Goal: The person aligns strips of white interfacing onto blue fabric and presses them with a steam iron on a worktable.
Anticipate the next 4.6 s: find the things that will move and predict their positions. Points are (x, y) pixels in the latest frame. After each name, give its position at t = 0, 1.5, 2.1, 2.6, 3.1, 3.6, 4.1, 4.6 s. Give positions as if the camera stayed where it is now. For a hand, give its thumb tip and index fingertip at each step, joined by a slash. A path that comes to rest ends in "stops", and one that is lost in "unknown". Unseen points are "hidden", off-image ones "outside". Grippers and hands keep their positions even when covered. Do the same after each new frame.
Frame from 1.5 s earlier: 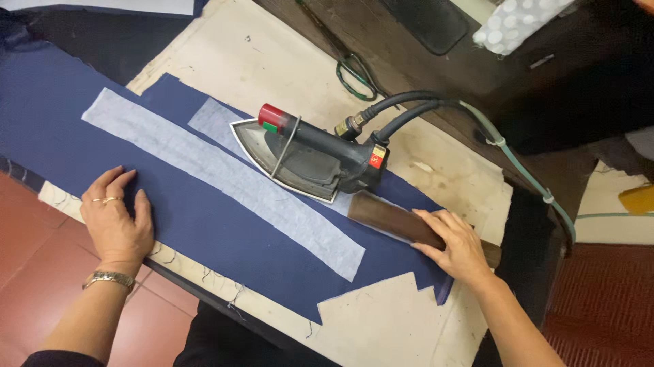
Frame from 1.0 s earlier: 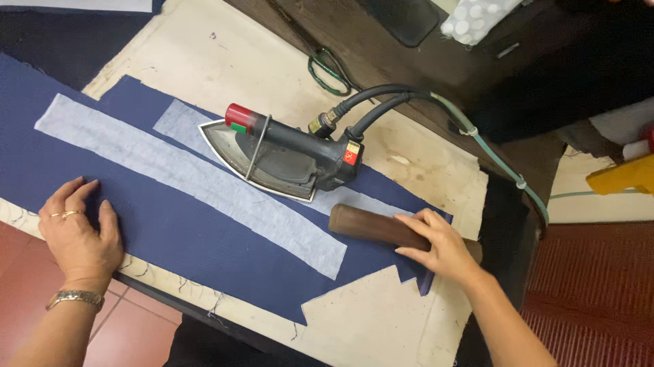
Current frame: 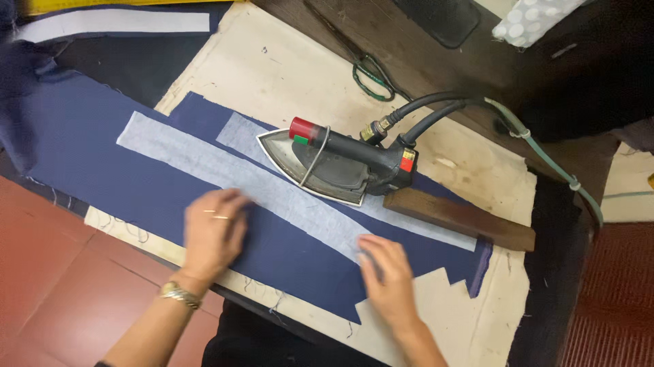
long white interfacing strip: (250, 183) (250, 183) (245, 180) (237, 177) (235, 175) (236, 173) (237, 174) (241, 175)
left hand: (239, 212)/(246, 198) (104, 120)/(103, 115) (129, 126)/(123, 125) (121, 129)/(121, 114) (109, 121)/(115, 103) (115, 117)/(120, 96) (118, 117)/(123, 95) (129, 125)/(129, 123)
right hand: (364, 256)/(360, 244) (256, 208)/(257, 202) (135, 117)/(135, 106) (133, 118)/(132, 119) (132, 113)/(133, 120) (133, 118)/(137, 119) (138, 118)/(138, 120) (139, 117)/(137, 118)

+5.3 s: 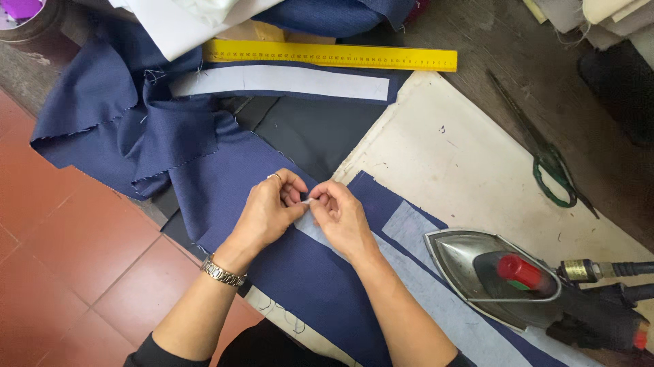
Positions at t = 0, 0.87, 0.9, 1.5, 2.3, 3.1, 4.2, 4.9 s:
left hand: (305, 209)/(303, 192) (301, 206)/(301, 200) (301, 206)/(302, 199) (295, 219)/(294, 213) (290, 213)/(284, 208) (298, 202)/(290, 191) (294, 213)/(283, 206) (293, 216)/(295, 209)
right hand: (313, 202)/(311, 198) (310, 201)/(309, 193) (310, 200)/(309, 194) (314, 197)/(310, 196) (316, 203)/(304, 200) (316, 204)/(309, 195) (314, 206)/(303, 194) (319, 197)/(307, 186)

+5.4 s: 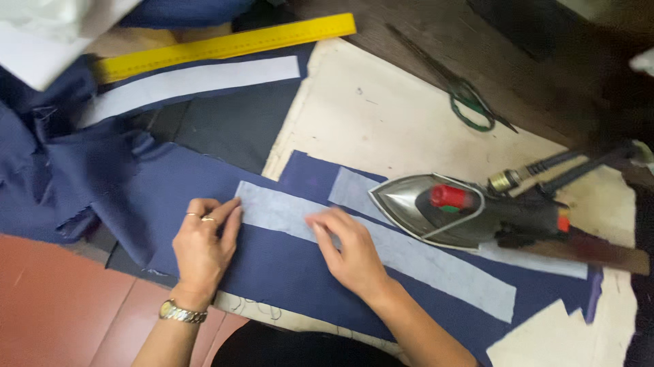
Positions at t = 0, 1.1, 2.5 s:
brown wooden pressing block: (574, 248) (574, 248) (560, 236)
left hand: (237, 211)/(237, 202) (295, 249)/(295, 202) (370, 297)/(372, 269)
right hand: (316, 225)/(306, 221) (518, 315)/(507, 300) (580, 262)/(583, 231)

